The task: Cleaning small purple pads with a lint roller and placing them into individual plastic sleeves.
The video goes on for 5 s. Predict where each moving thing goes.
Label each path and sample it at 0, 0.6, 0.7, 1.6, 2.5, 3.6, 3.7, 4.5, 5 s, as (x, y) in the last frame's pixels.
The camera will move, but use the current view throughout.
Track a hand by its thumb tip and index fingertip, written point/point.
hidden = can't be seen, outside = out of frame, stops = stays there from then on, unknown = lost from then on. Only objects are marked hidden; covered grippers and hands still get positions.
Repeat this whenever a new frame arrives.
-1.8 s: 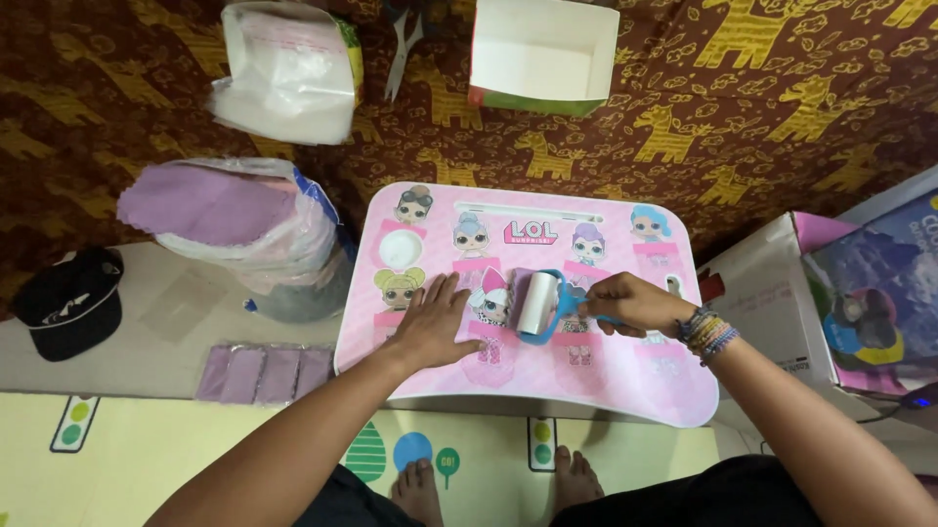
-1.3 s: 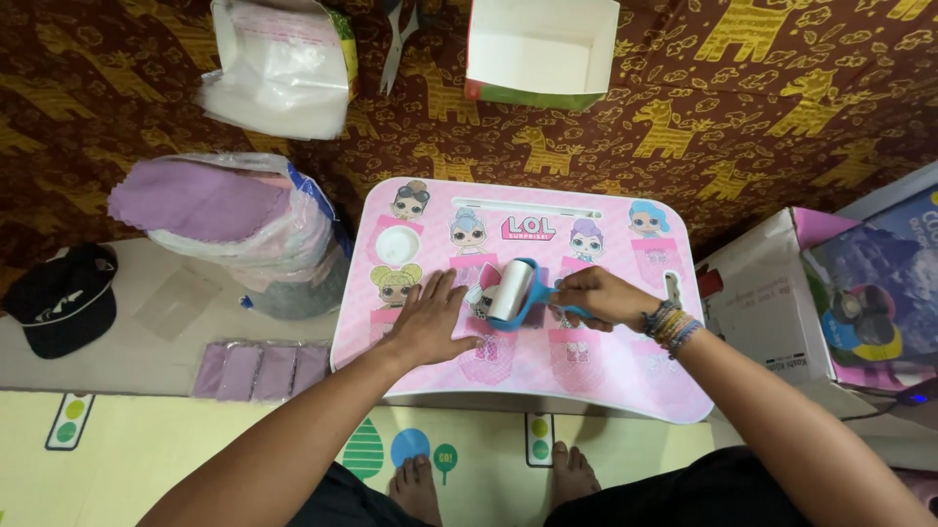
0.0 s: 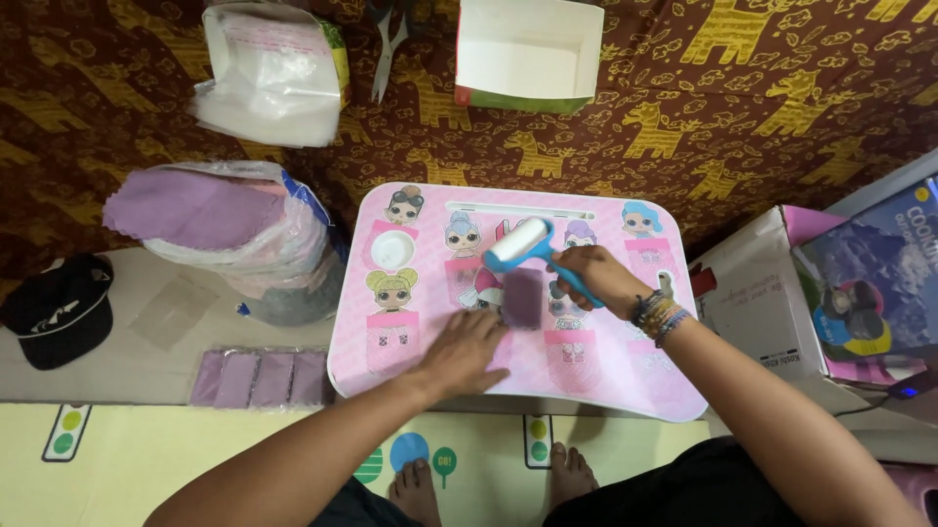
blue lint roller: (536, 253) (550, 287) (555, 295) (551, 287) (534, 269) (531, 96) (532, 102) stops
left hand: (507, 375)/(508, 332) (524, 390)/(524, 352) (520, 390)/(523, 353) (530, 401)/(538, 342) (531, 404)/(538, 344) (511, 401)/(517, 323) (510, 403)/(516, 324) (407, 261)/(417, 268) (280, 135)/(283, 129)
right hand: (555, 260)/(550, 273) (563, 297)/(556, 311) (568, 305)/(561, 320) (567, 293)/(562, 310) (539, 272)/(539, 291) (533, 128)/(511, 137) (531, 129)/(510, 143) (647, 247)/(640, 285) (623, 256)/(646, 280)

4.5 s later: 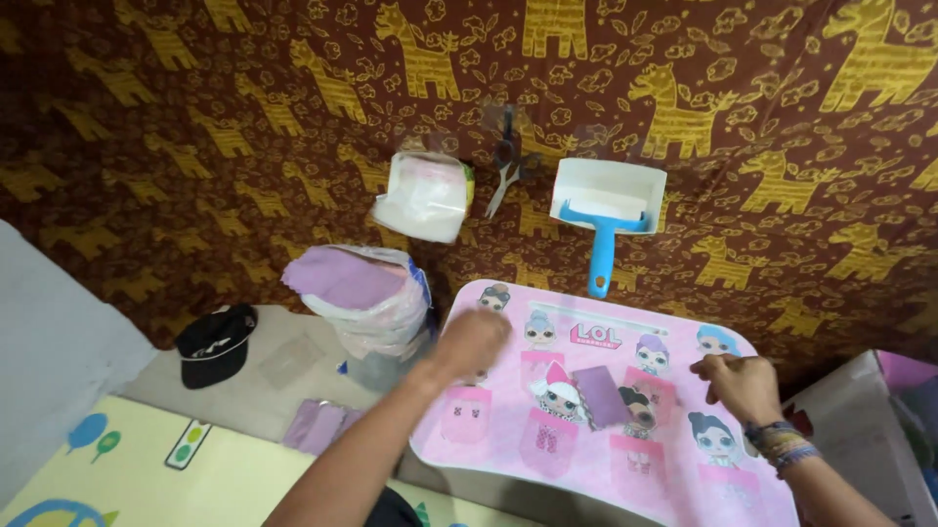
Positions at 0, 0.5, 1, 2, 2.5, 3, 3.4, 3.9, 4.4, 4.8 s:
clear plastic sleeve: hidden hidden (415, 212) (579, 389) (569, 388) (564, 389) (572, 384) (572, 385) (567, 386) (571, 379)
left hand: (488, 338)/(495, 346) (416, 231)/(418, 227) (428, 234)/(428, 241) (570, 376)/(571, 363) (540, 376)/(542, 359) (536, 374)/(541, 360) (543, 372)/(547, 359) (549, 373)/(553, 340) (561, 377)/(553, 354) (545, 364)/(543, 346)
right hand: (711, 361)/(704, 397) (690, 370)/(714, 397) (693, 378)/(712, 404) (596, 408)/(578, 410) (606, 387)/(603, 389) (600, 386)/(600, 386) (620, 352)/(605, 380) (609, 379)/(603, 367) (603, 382)/(594, 365) (592, 414)/(599, 401)

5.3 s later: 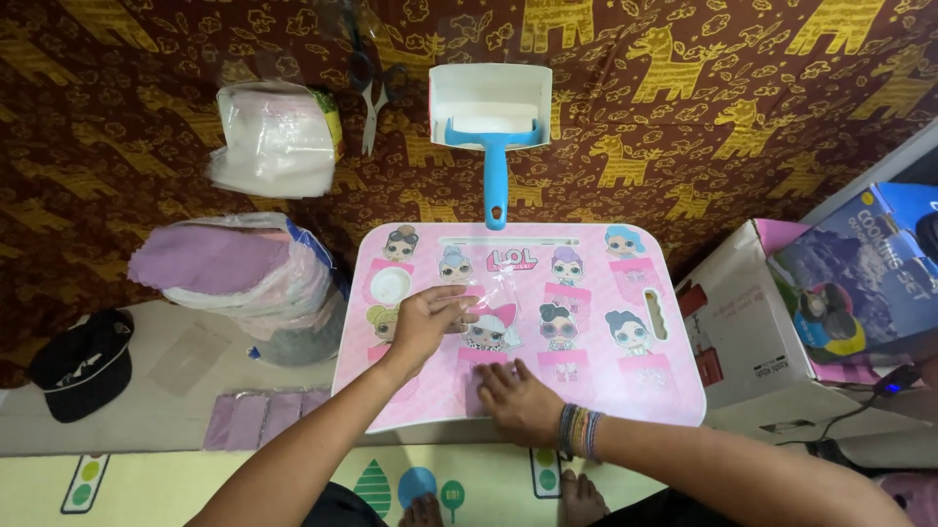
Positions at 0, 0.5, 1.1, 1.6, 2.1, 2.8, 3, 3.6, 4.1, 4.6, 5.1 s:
small folded purple pad: (484, 388) (524, 321) (530, 287) (523, 300) (522, 298) (524, 308) (524, 312) (532, 315) (532, 316) (535, 321) (530, 328)
clear plastic sleeve: (488, 291) (486, 303) (489, 320) (485, 322) (481, 324) (482, 318) (482, 318) (485, 317) (485, 320) (487, 331) (489, 332)
left hand: (468, 301)/(467, 289) (462, 306)/(463, 292) (478, 310)/(475, 292) (473, 309)/(471, 291) (476, 315)/(475, 296) (474, 300)/(477, 293) (472, 299)/(484, 290) (466, 293)/(480, 292) (474, 299)/(492, 295) (485, 313)/(474, 283) (485, 322)/(492, 308)
right hand: (491, 414)/(482, 388) (533, 325)/(529, 323) (534, 289)/(533, 282) (526, 303)/(525, 293) (524, 303)/(525, 285) (524, 301)/(528, 284) (523, 304)/(527, 295) (526, 302)/(528, 295) (520, 303)/(526, 297) (525, 309)/(527, 302) (523, 317)/(519, 310)

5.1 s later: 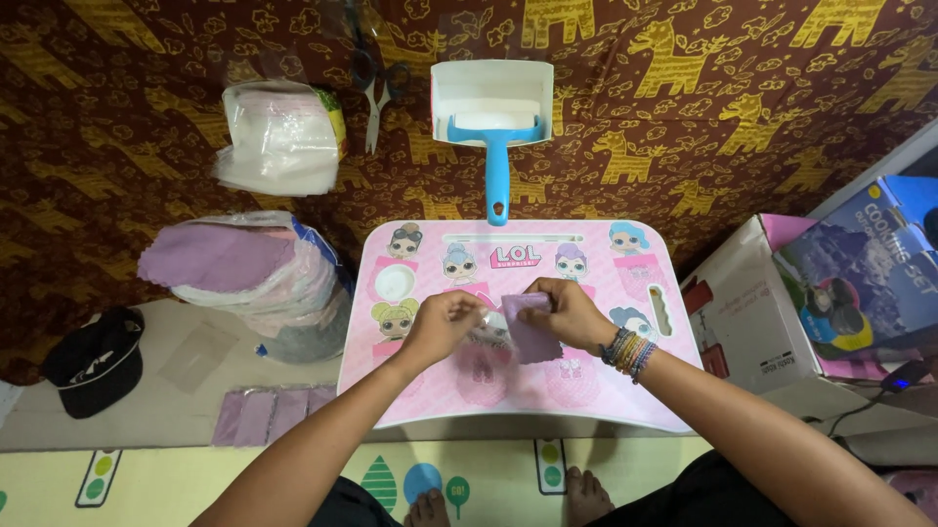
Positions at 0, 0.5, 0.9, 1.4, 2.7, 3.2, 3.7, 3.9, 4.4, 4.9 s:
small folded purple pad: (531, 326) (535, 326) (539, 307) (546, 286) (535, 289) (528, 303) (536, 307) (537, 310) (537, 318) (532, 325)
clear plastic sleeve: (491, 331) (490, 322) (473, 297) (491, 312) (493, 316) (494, 321) stops
left hand: (486, 321)/(494, 307) (491, 304)/(494, 293) (499, 312)/(491, 298) (487, 300)/(489, 300) (491, 305)/(497, 300) (490, 304)/(497, 299) (484, 301)/(497, 293) (490, 308)/(504, 293) (481, 300)/(499, 288) (479, 298)/(501, 288)
right hand: (524, 316)/(521, 309) (527, 315)/(524, 309) (533, 297)/(536, 290) (548, 276)/(552, 269) (538, 274)/(542, 268) (530, 290)/(536, 283) (535, 289)/(534, 276) (532, 293)/(531, 270) (531, 299)/(532, 284) (528, 306)/(528, 296)

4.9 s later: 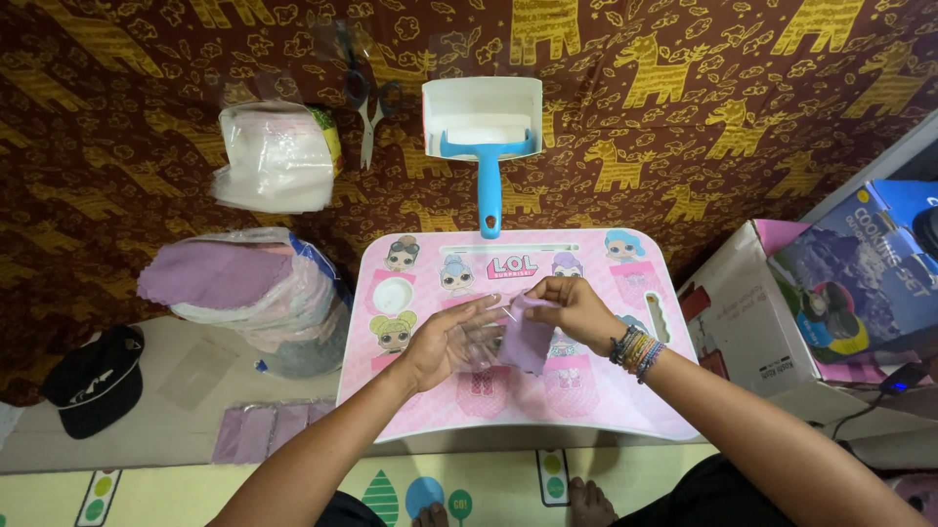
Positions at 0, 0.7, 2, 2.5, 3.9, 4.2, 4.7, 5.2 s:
small folded purple pad: (528, 334) (530, 328) (533, 332) (528, 323) (506, 305) (498, 310) (502, 296) (519, 326)
clear plastic sleeve: (487, 335) (487, 330) (494, 337) (494, 327) (496, 309) (496, 313) (497, 296) (516, 320)
left hand: (474, 309)/(497, 297) (473, 304)/(491, 294) (477, 303)/(498, 292) (482, 299)/(499, 286) (502, 315)/(504, 297) (508, 317)/(506, 302) (494, 299)/(472, 278) (506, 316)/(505, 309)
right hand: (523, 315)/(523, 305) (524, 305)/(521, 295) (519, 310)/(524, 279) (525, 305)/(529, 282) (530, 306)/(527, 300) (520, 311)/(527, 308) (530, 301)/(527, 292) (527, 309)/(523, 279)

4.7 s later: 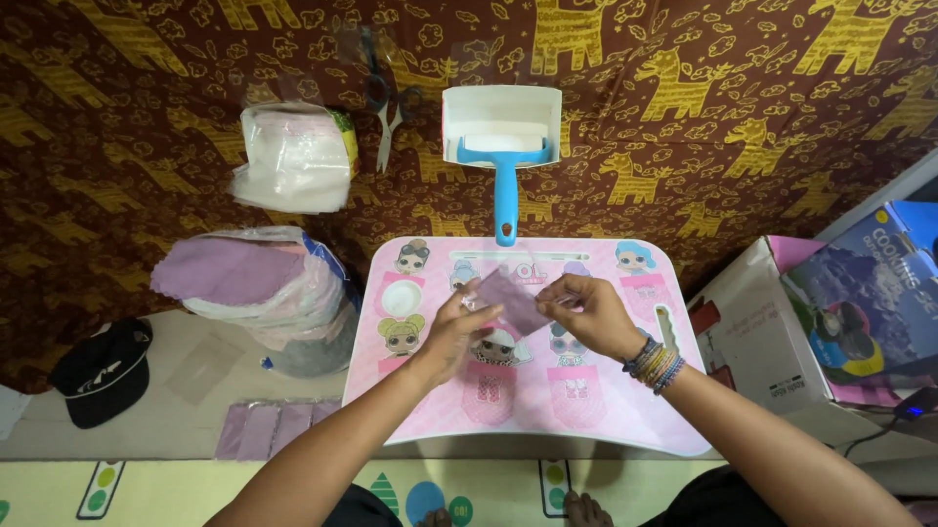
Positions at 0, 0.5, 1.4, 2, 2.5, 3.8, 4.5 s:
small folded purple pad: (513, 303) (529, 334) (522, 330) stops
clear plastic sleeve: (509, 303) (526, 328) stops
left hand: (506, 306)/(484, 284) (517, 324)/(515, 317) (499, 304)/(504, 302) (497, 307)/(498, 306) (502, 308)/(501, 305) (494, 314)/(497, 304) (489, 316)/(493, 306)

